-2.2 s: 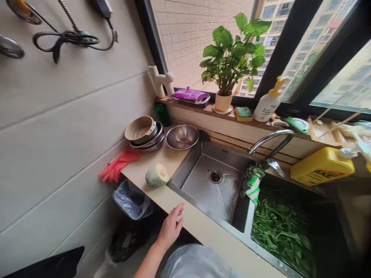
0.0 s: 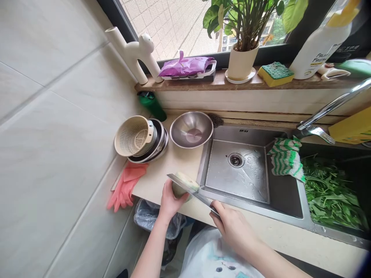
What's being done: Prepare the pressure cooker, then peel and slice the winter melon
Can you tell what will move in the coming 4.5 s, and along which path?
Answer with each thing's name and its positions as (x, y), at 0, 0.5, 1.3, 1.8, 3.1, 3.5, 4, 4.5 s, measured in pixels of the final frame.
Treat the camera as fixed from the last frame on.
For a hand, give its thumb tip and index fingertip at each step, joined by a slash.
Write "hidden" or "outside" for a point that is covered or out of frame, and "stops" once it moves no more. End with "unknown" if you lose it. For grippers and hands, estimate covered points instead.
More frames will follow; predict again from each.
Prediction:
winter melon chunk: (184, 186) (183, 185) (184, 185) (185, 186) (176, 185) (184, 189) (178, 184) (176, 185)
black-handled cleaver: (190, 191) (189, 193) (187, 188) (185, 183) (179, 177) (186, 183) (184, 178) (179, 176)
left hand: (186, 192)/(176, 179) (185, 193)/(178, 181) (185, 191)/(178, 180) (187, 191)/(176, 177) (173, 182)/(169, 175) (181, 190)/(172, 182) (181, 189)/(171, 178) (177, 188)/(168, 176)
right hand: (214, 214)/(213, 214) (214, 215)/(214, 216) (212, 206)/(213, 207) (205, 196)/(207, 197) (201, 189)/(199, 186) (209, 198)/(205, 194) (206, 192)/(203, 188) (193, 187)/(194, 183)

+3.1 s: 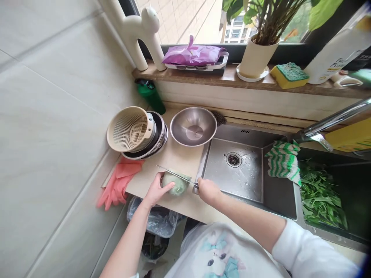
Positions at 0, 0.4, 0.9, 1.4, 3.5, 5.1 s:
winter melon chunk: (175, 184) (183, 190) (177, 182) (177, 184) (166, 202) (163, 206)
black-handled cleaver: (179, 176) (186, 182) (183, 177) (178, 175) (225, 207) (167, 227)
thin winter melon end slice: hidden hidden hidden (182, 175) (229, 212) hidden
left hand: (172, 181)/(168, 174) (181, 190)/(170, 181) (181, 189)/(170, 177) (176, 187)/(166, 174) (153, 218)/(164, 207) unknown
right hand: (201, 189)/(199, 185) (210, 198)/(206, 194) (206, 192)/(202, 187) (192, 186)/(194, 182) (247, 229)/(241, 210) (183, 232)/(179, 224)

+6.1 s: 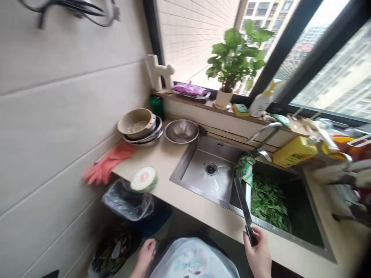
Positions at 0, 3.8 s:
left hand: (162, 234)/(160, 238) outside

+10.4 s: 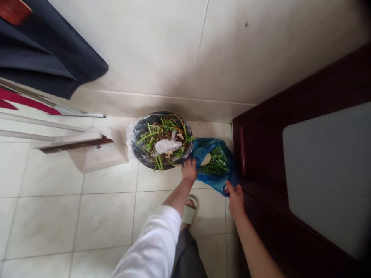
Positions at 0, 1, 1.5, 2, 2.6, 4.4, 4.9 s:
blue plastic bag: (214, 164) (179, 183) (163, 163) (163, 163) (163, 163) (173, 181) (177, 186)
clear bag of vegetable scraps: (162, 141) (162, 141) (163, 140) (161, 133) (163, 138) hidden (182, 191)
left hand: (197, 173)/(196, 165) (184, 211)/(180, 214) (137, 149)/(132, 148) (135, 143)/(133, 145) (167, 179)/(167, 167) (164, 223)/(171, 212) (173, 248)/(161, 215)
right hand: (228, 181)/(229, 183) (215, 156)/(213, 153) (194, 149)/(193, 149) unknown

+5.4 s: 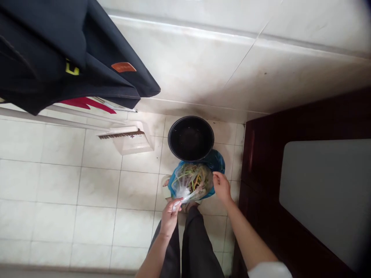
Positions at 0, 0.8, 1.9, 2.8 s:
blue plastic bag: (198, 178) (197, 177) (203, 175) (207, 174)
clear bag of vegetable scraps: (191, 182) (189, 184) (199, 180) (213, 180)
left hand: (180, 203)/(182, 200) (164, 203)/(167, 205) (196, 192)/(198, 191) (213, 205)/(217, 201)
right hand: (214, 177)/(209, 174) (217, 180)/(214, 180) (235, 176)/(231, 177) (214, 199)/(207, 195)

